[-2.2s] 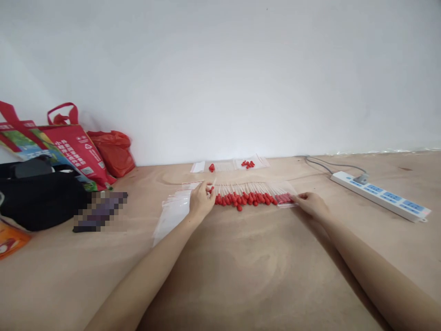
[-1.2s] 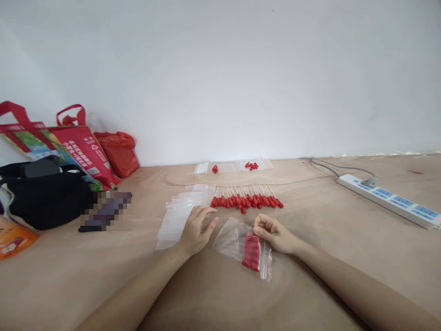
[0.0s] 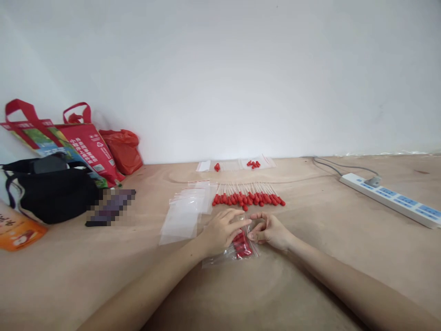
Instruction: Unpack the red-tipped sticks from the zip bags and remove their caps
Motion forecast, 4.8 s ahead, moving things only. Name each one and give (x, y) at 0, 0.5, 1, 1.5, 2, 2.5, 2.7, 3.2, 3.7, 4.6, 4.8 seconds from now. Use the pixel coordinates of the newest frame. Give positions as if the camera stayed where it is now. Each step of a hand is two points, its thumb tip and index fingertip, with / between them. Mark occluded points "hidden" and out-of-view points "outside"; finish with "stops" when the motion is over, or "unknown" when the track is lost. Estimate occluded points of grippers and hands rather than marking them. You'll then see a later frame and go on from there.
clear zip bag: (232, 248) (231, 250) (231, 250) (229, 250) (229, 254) (229, 256) (230, 256) (233, 251) (238, 239) stops
left hand: (240, 232)/(251, 224) (247, 229)/(248, 233) (242, 225)/(245, 233) (242, 227)/(246, 230) (244, 229)/(244, 232) (243, 226)/(245, 233) (246, 231)/(242, 237) (242, 242)/(246, 225) (233, 256)/(240, 229) (235, 252)/(241, 226) (235, 252)/(241, 227)
right hand: (247, 238)/(252, 220) (247, 240)/(251, 219) (251, 238)/(249, 234) (255, 235)/(244, 237) (255, 234)/(248, 238) (254, 237)/(250, 237) (254, 237)/(252, 240) (259, 238)/(256, 242) (250, 237)/(244, 235) (250, 250)/(251, 236) (252, 248)/(251, 238)

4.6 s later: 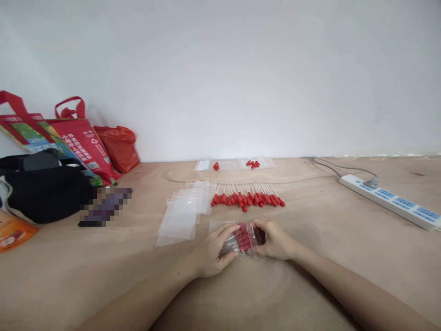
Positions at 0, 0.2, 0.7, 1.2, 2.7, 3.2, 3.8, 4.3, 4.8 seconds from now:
bunch of red-capped sticks: hidden (244, 238) (250, 232) (276, 192) hidden hidden hidden hidden hidden
bunch of red-capped sticks: hidden hidden hidden hidden (239, 237) (245, 237) (287, 188) (263, 194) hidden
right hand: (250, 252)/(251, 237) (252, 250)/(251, 240) (258, 238)/(256, 232) (290, 191)/(286, 188) (246, 237)/(248, 236) (252, 238)/(254, 239) (299, 190)/(297, 186) (265, 196)/(258, 194) (267, 215)/(266, 218)

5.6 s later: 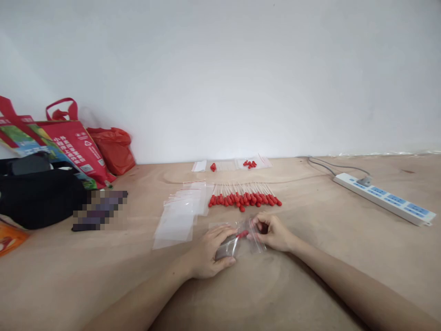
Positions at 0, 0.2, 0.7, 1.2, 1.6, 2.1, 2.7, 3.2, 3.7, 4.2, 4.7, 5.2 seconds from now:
clear zip bag: (239, 239) (239, 239) (238, 237) (228, 249) (190, 208) (190, 202) (189, 199) (188, 203) stops
red-capped stick: (236, 237) (237, 236) (267, 207) (272, 189) (268, 192) (270, 196) hidden hidden hidden hidden hidden hidden
red rubber cap: hidden hidden hidden hidden hidden hidden hidden (210, 197) (226, 224) (229, 224) (231, 228) (230, 230)
clear glass stick: hidden hidden hidden hidden hidden hidden hidden (215, 187) (242, 222) (240, 224) (240, 227) (239, 229)
left hand: (234, 262)/(239, 233) (234, 262)/(240, 233) (227, 239)/(229, 239) (222, 239)/(224, 224) (186, 205)/(180, 198) (186, 210)/(186, 198) (194, 213)/(191, 203) (212, 196)/(209, 202) (224, 226)/(224, 225) (230, 229)/(231, 222) (232, 229)/(233, 227) (229, 230)/(232, 231)
right hand: (246, 237)/(249, 232) (245, 238)/(246, 235) (281, 200)/(281, 201) (275, 193)/(278, 189) (269, 199)/(267, 195) (267, 203)/(263, 200) (252, 237)/(243, 218) (253, 236)/(244, 219) (251, 229)/(245, 211) (241, 226)/(238, 224) (243, 228)/(239, 228) (244, 231)/(241, 231)

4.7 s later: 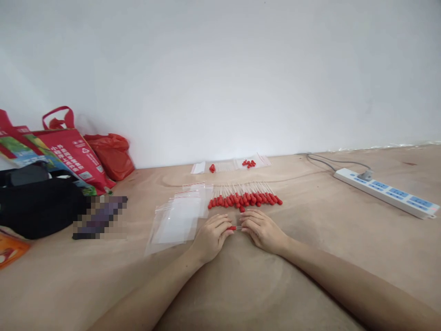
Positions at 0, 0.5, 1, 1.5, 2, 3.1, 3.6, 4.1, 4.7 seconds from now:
red rubber cap: (232, 229) (231, 231) (230, 231) (217, 217) (214, 222) hidden (230, 220) stops
clear glass stick: (240, 228) (240, 230) (240, 230) (249, 213) (253, 218) hidden hidden hidden hidden
red rubber cap: hidden hidden hidden hidden hidden (224, 201) (229, 225) (231, 229) (233, 235)
clear glass stick: hidden hidden hidden hidden hidden hidden (242, 225) (240, 229) (241, 235)
left hand: (232, 230)/(234, 228) (230, 232)/(233, 233) (228, 231)/(233, 234) (214, 220)/(221, 211) (219, 222)/(220, 222) (229, 199)/(226, 205) (225, 227)/(225, 226) (233, 232)/(236, 225) (232, 236)/(234, 239)
right hand: (243, 229)/(240, 229) (244, 232)/(242, 232) (245, 232)/(242, 233) (259, 220)/(251, 215) (257, 219)/(254, 221) (252, 214)/(251, 208) (246, 231)/(241, 215) (244, 231)/(239, 226) (245, 235)/(245, 234)

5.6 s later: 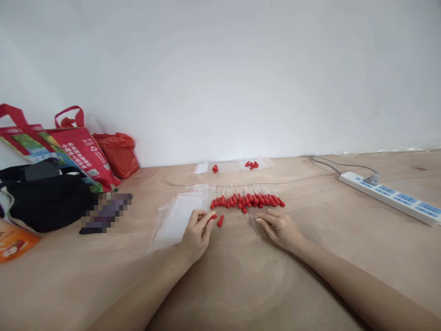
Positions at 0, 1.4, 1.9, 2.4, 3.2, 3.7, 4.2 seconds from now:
red rubber cap: (213, 217) (221, 221) stops
red rubber cap: hidden hidden (218, 200) (225, 221) (233, 235) (233, 239) (233, 240)
clear glass stick: hidden hidden hidden (241, 214) (244, 237) (244, 241) (244, 241)
left hand: (209, 222)/(216, 214) (226, 224)/(224, 217) (224, 201)/(220, 204) (220, 223)/(220, 223) (232, 237)/(236, 235) (229, 240)/(233, 243) (228, 241)/(232, 246)
right hand: (262, 220)/(256, 217) (255, 221)/(253, 217) (260, 215)/(258, 215) (257, 221)/(255, 205) (247, 235)/(247, 236) (248, 238)/(251, 241) (248, 239)/(251, 242)

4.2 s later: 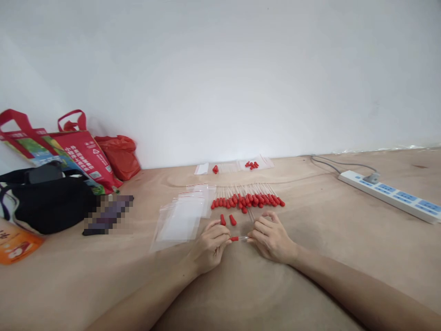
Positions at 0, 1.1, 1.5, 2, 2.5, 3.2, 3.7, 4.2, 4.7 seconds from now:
red rubber cap: (234, 239) (215, 218) (218, 216) hidden hidden hidden hidden (215, 218) (215, 218)
clear glass stick: (244, 239) (257, 217) stops
red rubber cap: hidden hidden hidden (225, 203) (222, 208) (234, 230) (234, 234) (234, 238) (207, 215)
clear glass stick: hidden hidden hidden (227, 191) (232, 197) (247, 229) (243, 234) (245, 238) (260, 211)
left hand: (230, 240)/(233, 245) (219, 219)/(219, 218) (219, 219)/(219, 216) (234, 207)/(229, 206) (218, 212)/(219, 212) (232, 235)/(234, 226) (236, 234)/(238, 233) (228, 237)/(231, 241) (207, 217)/(211, 209)
right hand: (249, 237)/(251, 241) (262, 215)/(259, 217) (255, 222)/(255, 218) (260, 216)/(258, 214) (262, 216)/(259, 205) (252, 229)/(252, 229) (247, 235)/(244, 232) (254, 235)/(252, 237) (268, 218)/(262, 213)

